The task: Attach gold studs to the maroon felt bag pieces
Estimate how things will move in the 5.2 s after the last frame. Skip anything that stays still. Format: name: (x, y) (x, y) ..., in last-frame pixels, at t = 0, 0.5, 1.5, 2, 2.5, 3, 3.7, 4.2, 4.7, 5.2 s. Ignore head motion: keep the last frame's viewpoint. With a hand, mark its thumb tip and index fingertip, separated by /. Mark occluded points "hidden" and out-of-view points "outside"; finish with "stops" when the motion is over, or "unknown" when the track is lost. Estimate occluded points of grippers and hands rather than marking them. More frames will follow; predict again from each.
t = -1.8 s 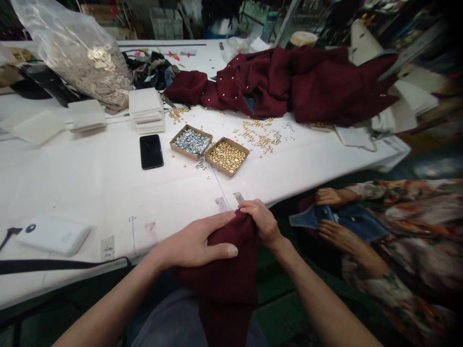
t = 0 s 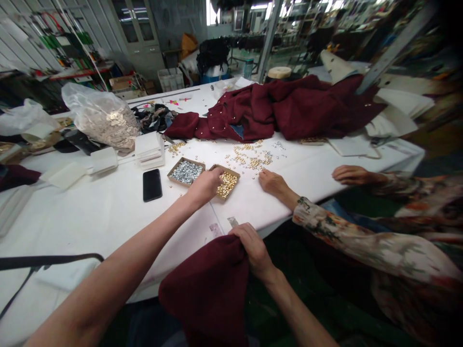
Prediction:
maroon felt bag piece: (208, 284) (211, 309) (209, 311) (211, 308) (211, 306) (213, 306) (212, 307) (214, 302) (204, 315) (203, 317)
left hand: (220, 182)/(224, 180) (224, 238)/(227, 238) (221, 237)/(224, 236) (221, 236)/(228, 237) (225, 238)/(230, 237) (224, 240)/(231, 237) (220, 244)/(233, 243) (212, 247)/(235, 241) (221, 244)/(223, 244) (224, 242)/(227, 247)
right hand: (237, 238)/(230, 238) (236, 252)/(227, 247) (234, 246)/(227, 245) (234, 244)/(227, 244) (236, 244)/(230, 244) (235, 242)/(230, 244) (235, 242)/(231, 243) (237, 240)/(233, 240) (229, 248)/(223, 246) (231, 248)/(225, 246)

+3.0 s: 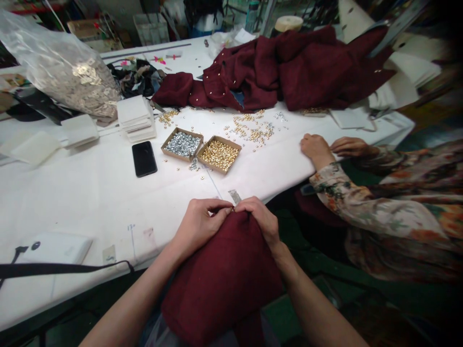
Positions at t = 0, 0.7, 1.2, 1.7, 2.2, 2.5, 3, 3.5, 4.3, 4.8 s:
maroon felt bag piece: (223, 270) (222, 271) (223, 266) (215, 278) (213, 280) (224, 265) (239, 259) (244, 256) (227, 262) (217, 235)
left hand: (230, 211)/(237, 208) (227, 215)/(241, 213) (219, 218)/(243, 211) (229, 215)/(230, 215) (231, 213)/(233, 218) (233, 213)/(231, 218) (233, 223)/(243, 228) (234, 221)/(234, 235) (219, 221)/(225, 209) (163, 215)/(190, 212)
right hand: (242, 213)/(237, 214) (242, 212)/(238, 213) (243, 210)/(239, 210) (236, 218)/(231, 217) (237, 218)/(232, 216) (237, 221)/(233, 217) (241, 218)/(237, 215) (241, 220)/(234, 213) (240, 215)/(234, 215) (233, 193)/(239, 197)

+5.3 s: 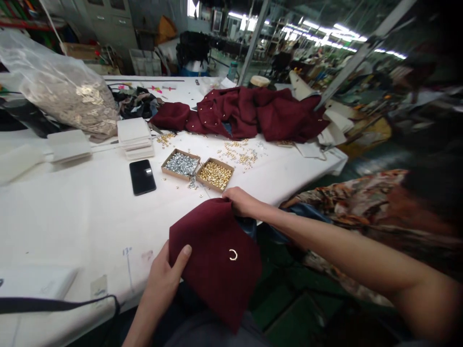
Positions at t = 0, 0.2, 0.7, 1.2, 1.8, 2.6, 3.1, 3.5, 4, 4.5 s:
maroon felt bag piece: (216, 253) (214, 252) (216, 249) (213, 242) (214, 227) (207, 213) (216, 216) (222, 218) (223, 213) (211, 219)
left hand: (189, 244)/(186, 234) (185, 245)/(185, 235) (184, 242)/(184, 234) (231, 258)/(229, 221) (214, 244)/(223, 214) (199, 216)/(181, 196) unknown

